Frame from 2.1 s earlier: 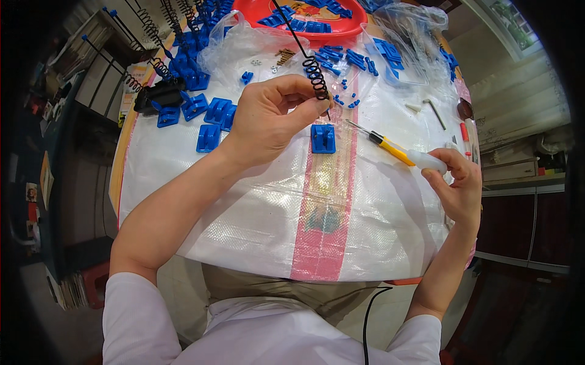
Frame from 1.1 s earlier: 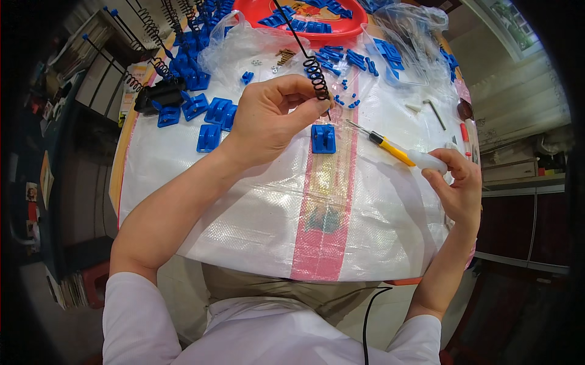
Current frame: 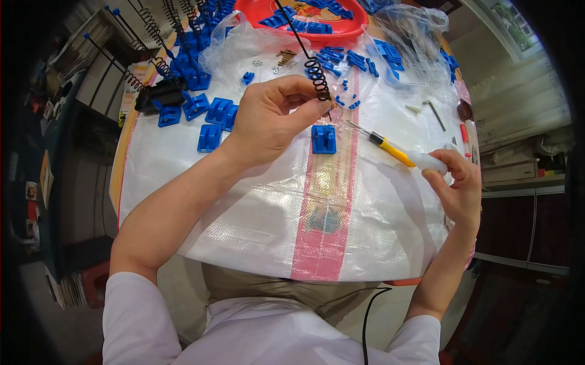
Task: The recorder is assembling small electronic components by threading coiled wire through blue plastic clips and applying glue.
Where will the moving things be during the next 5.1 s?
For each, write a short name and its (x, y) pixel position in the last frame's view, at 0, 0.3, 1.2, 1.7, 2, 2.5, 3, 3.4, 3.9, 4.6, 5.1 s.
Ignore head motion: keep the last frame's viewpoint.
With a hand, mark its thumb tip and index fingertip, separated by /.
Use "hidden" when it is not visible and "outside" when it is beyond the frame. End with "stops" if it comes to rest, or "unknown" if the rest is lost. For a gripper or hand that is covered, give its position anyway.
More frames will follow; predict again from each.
black coiled wire rod: (315, 74) (315, 74) (315, 74) (315, 73) (315, 73) (315, 73) (313, 71) (318, 70) (313, 59) (335, 69) (338, 70)
translucent white glue bottle: (427, 162) (427, 162) (426, 163) (426, 162) (426, 163) (425, 162) (431, 161) (457, 139) (454, 124) (427, 124) (429, 124)

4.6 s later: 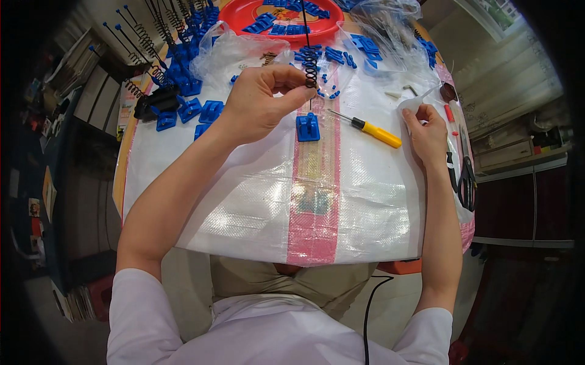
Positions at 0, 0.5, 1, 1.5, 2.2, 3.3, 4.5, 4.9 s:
black coiled wire rod: (311, 63) (314, 64) (318, 59) (328, 63) (328, 78) stops
left hand: (310, 92)/(313, 87) (311, 94)/(315, 89) (311, 90)/(314, 84) (320, 91)/(321, 87) (317, 100)/(322, 96) stops
right hand: (407, 110)/(415, 109) (420, 117)/(430, 108) (442, 112)/(446, 117) (332, 44)/(328, 21) (331, 58)/(327, 55) (330, 60)/(326, 56) (329, 64)/(325, 61) (328, 64)/(324, 61)

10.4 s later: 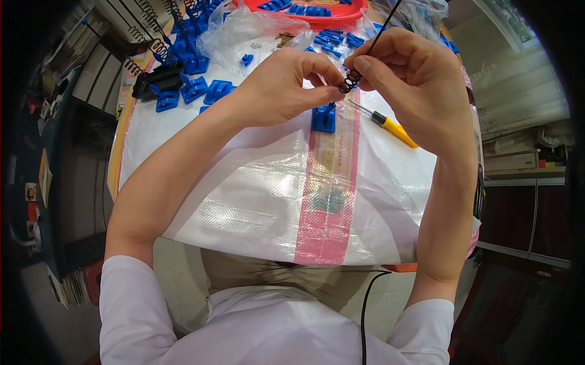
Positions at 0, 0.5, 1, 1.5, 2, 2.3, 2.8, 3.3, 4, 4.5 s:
right hand: (362, 61)/(361, 60) (361, 63)/(357, 60) (417, 39)/(412, 27) (542, 161)/(515, 162) (348, 73)/(359, 51) (343, 72)/(355, 64) (344, 70)/(354, 66) (349, 74)/(352, 70) (343, 72)/(355, 70) (349, 74)/(357, 72)

